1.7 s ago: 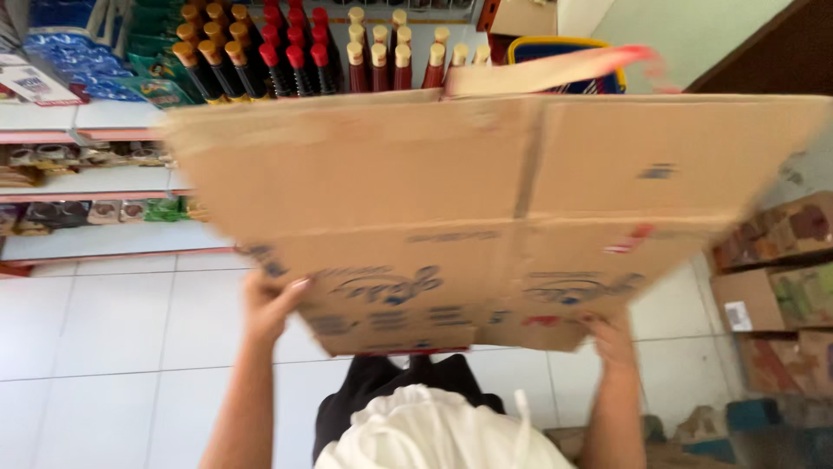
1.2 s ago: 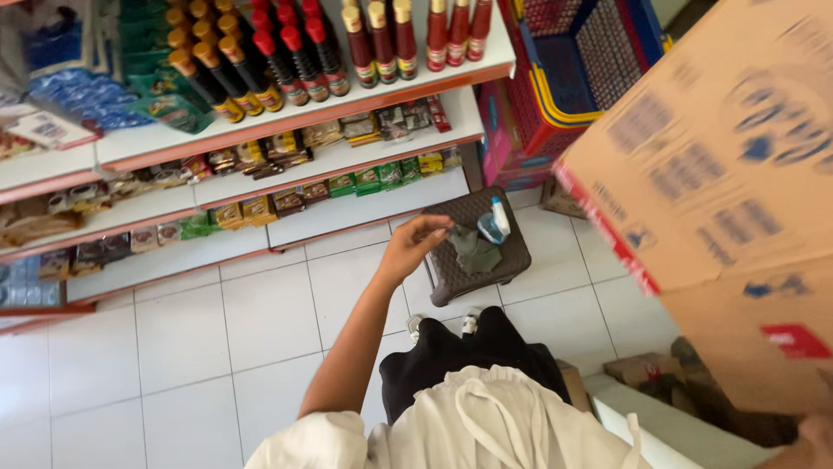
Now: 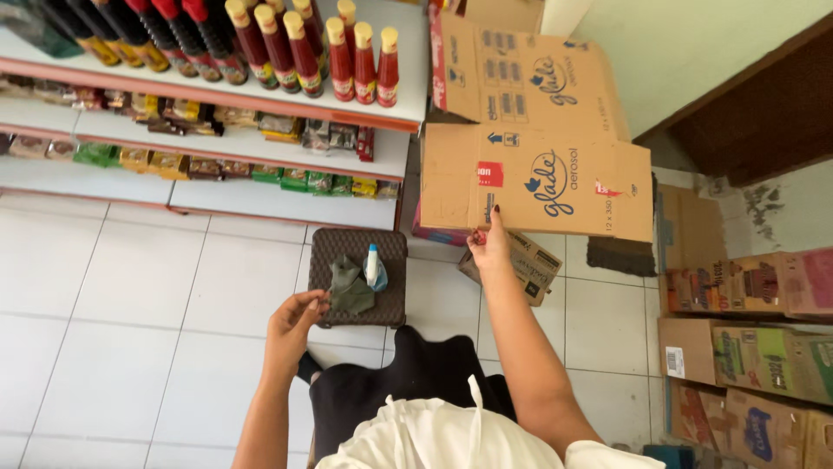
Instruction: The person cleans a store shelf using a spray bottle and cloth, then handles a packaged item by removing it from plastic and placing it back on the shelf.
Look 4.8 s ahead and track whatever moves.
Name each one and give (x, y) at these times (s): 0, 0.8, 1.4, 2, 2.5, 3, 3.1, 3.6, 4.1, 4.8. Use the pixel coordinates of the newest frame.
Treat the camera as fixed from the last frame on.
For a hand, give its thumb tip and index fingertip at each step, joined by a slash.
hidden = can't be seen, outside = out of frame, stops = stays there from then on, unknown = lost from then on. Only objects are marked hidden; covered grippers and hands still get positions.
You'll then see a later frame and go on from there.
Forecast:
flattened Glade cardboard box: (534, 137) (439, 162) (439, 162) (439, 162) (439, 162) hidden hidden hidden hidden hidden
gray-green cleaning cloth: (348, 288) (348, 288) (348, 288) (320, 296) (306, 307) (203, 398) (162, 430) outside outside outside
blue spray bottle with white trigger: (375, 270) (375, 270) (375, 270) (355, 292) (358, 285) (328, 322) (307, 335) (228, 468) outside outside
scrap of red and clear packing tape: (478, 238) (503, 147) (484, 160) (511, 172) (511, 172) hidden hidden hidden hidden hidden
left hand: (315, 304)/(322, 296) (275, 330)/(284, 322) (301, 324)/(306, 318) (356, 317)/(346, 304) (325, 308)/(312, 306) (223, 362)/(210, 374) (187, 390)/(179, 401) outside outside outside
right hand: (495, 209)/(486, 216) (506, 149)/(507, 140) (484, 176)/(488, 162) (347, 327)/(346, 297) (356, 305)/(352, 294) (318, 316)/(304, 316) (302, 330)/(287, 334) (222, 463)/(176, 456) outside outside

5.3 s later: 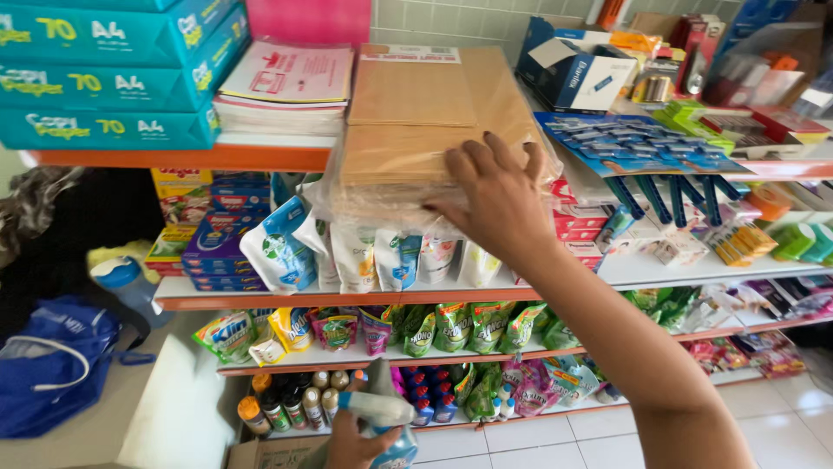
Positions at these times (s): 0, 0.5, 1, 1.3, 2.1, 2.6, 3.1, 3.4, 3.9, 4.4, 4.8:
gray-green cleaning cloth: (379, 382) (369, 377) (360, 376) (366, 376) (391, 378) (509, 408) (637, 424) (693, 398) (761, 313) outside (797, 154)
blue spray bottle with white trigger: (383, 427) (368, 419) (362, 414) (369, 416) (389, 417) (490, 439) (603, 434) (643, 383) (705, 313) (638, 291) (649, 271)
left hand: (397, 431)/(375, 382) (378, 421)/(364, 381) (373, 420)/(358, 382) (377, 422)/(368, 390) (397, 423)/(386, 386) (505, 450)/(497, 411) (619, 446)/(610, 392) (660, 396)/(648, 355) (726, 321)/(721, 296) (653, 280)/(646, 287) (677, 277)/(662, 263)
right hand: (429, 203)/(451, 152) (418, 206)/(435, 150) (583, 178)/(595, 137) (586, 166)/(590, 138) (627, 184)/(635, 154) (540, 466)/(540, 424) (599, 424)/(598, 393) (695, 405)/(684, 377) (766, 306)/(766, 288) outside (803, 167)/(793, 157)

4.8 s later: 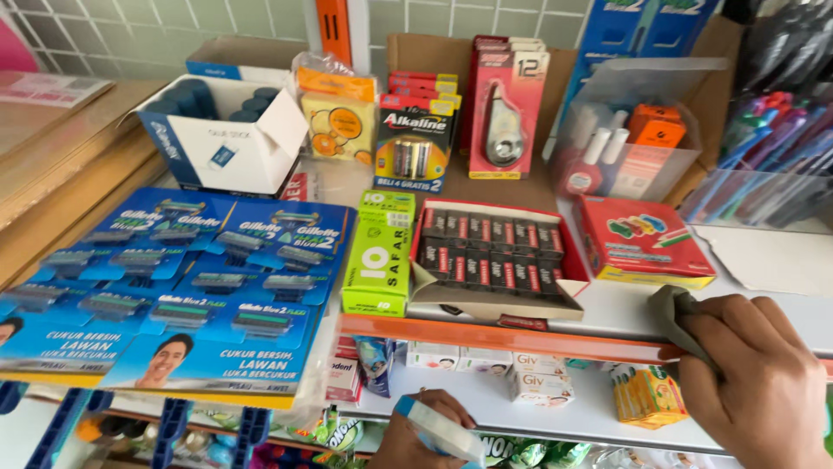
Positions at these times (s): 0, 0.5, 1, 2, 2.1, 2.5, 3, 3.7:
gray-green cleaning cloth: (681, 323) (519, 429) (452, 446) (431, 454) (430, 455) (425, 453) (427, 450) (412, 444)
blue spray bottle with white trigger: (442, 434) (455, 463) outside outside outside outside outside outside
left hand: (463, 464)/(455, 431) outside outside/(453, 465) outside/(443, 446) outside/(441, 445) outside/(437, 442) outside/(436, 443) outside/(428, 431)
right hand: (700, 348)/(687, 323) (536, 460)/(538, 427) (475, 280)/(469, 255) (505, 278)/(496, 238) (501, 280)/(490, 240) (498, 281)/(487, 244) (460, 229)/(451, 198) (414, 217)/(406, 180)

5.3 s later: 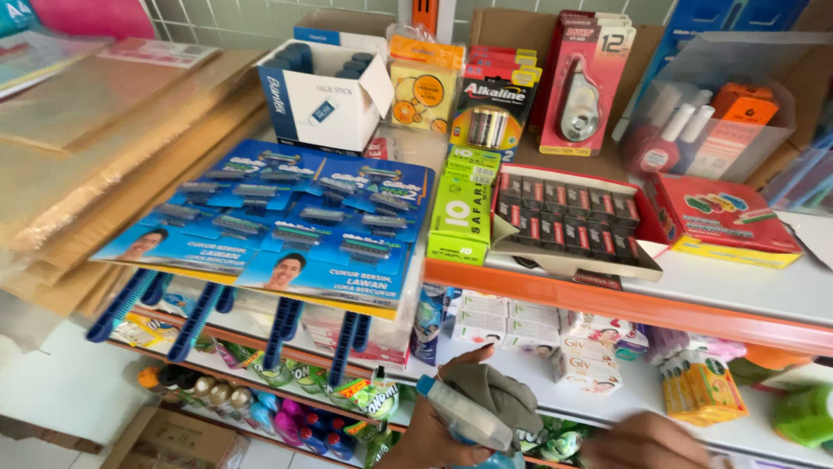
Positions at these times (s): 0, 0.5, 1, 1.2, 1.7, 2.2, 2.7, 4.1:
gray-green cleaning cloth: (495, 395) (641, 433) outside (780, 352) (777, 304) (775, 287) outside (757, 277)
blue spray bottle with white trigger: (470, 423) (527, 450) (521, 439) (520, 438) (493, 420) (511, 430) (497, 419) (516, 425)
left hand: (489, 457)/(490, 356) outside/(555, 365) outside/(552, 371) outside/(548, 370) (495, 400)/(514, 379) (521, 437)/(538, 380) (511, 423)/(530, 385) (533, 451)/(543, 377)
right hand: outside (673, 447)/(701, 427) outside outside/(821, 295) (688, 258)/(743, 178) (706, 252)/(739, 201) outside (694, 247)/(722, 222)

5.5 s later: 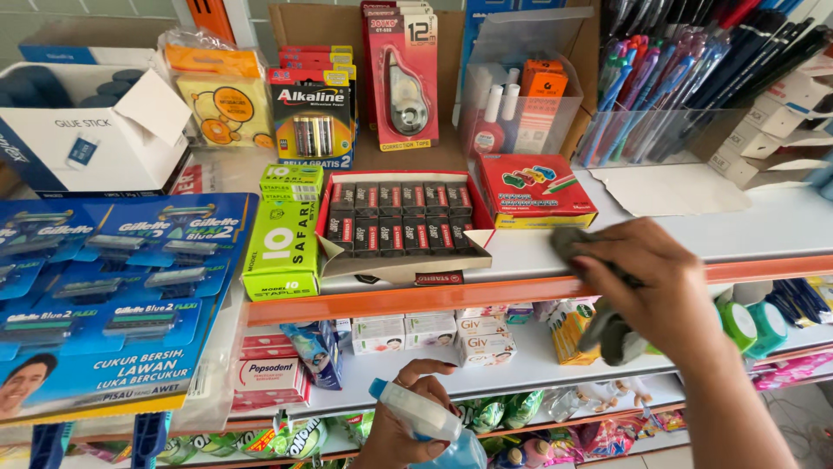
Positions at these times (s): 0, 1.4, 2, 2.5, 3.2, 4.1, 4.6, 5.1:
gray-green cleaning cloth: (599, 280) (748, 252) (600, 267) (614, 273) (620, 263) (734, 251) (614, 376) (428, 373)
blue spray bottle with white trigger: (429, 423) (428, 430) (418, 431) (425, 428) (485, 436) (606, 452) (585, 431) (423, 418)
left hand: (444, 444)/(446, 369) (445, 456)/(446, 411) (432, 464)/(437, 416) (440, 466)/(445, 420) (504, 465)/(497, 415) outside/(611, 419) outside/(561, 354) (437, 440)/(420, 358)
right hand: (584, 264)/(585, 244) (721, 232)/(729, 242) (597, 243)/(606, 254) (606, 251)/(617, 259) (606, 256)/(622, 255) (735, 236)/(743, 238) (637, 351)/(632, 343) (453, 106)/(453, 69)

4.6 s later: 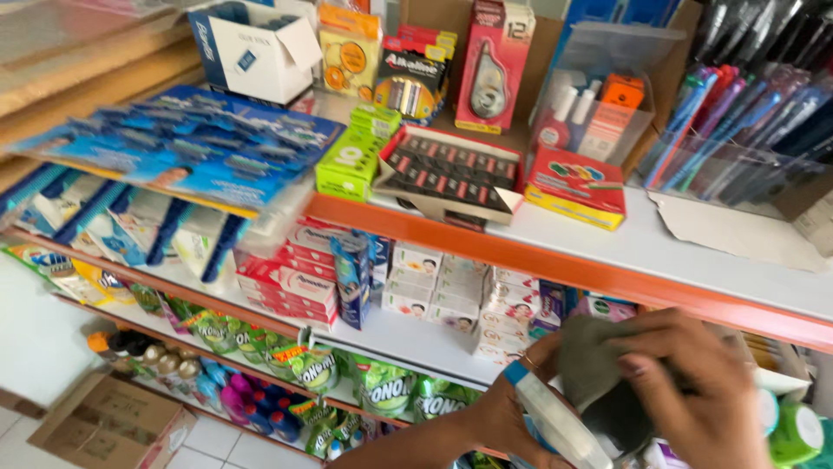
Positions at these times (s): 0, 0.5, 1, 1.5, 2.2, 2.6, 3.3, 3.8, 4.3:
gray-green cleaning cloth: (605, 378) (441, 329) (419, 316) (421, 320) (421, 319) stops
blue spray bottle with white trigger: (560, 423) (421, 363) (399, 347) (407, 351) (405, 349) stops
left hand: (558, 462)/(564, 350) (426, 383)/(439, 317) (406, 365)/(422, 308) (420, 367)/(431, 312) (424, 365)/(434, 312) (421, 363)/(430, 312) (423, 367)/(434, 316) (420, 364)/(430, 315) (417, 363)/(425, 315)
right hand: (634, 357)/(632, 347) (537, 97)/(549, 70) (509, 110)/(534, 109) (484, 114)/(494, 118) (473, 108)/(491, 109) (471, 108)/(489, 106) (473, 102)/(489, 103) (480, 99)/(495, 94) (489, 95)/(500, 92)

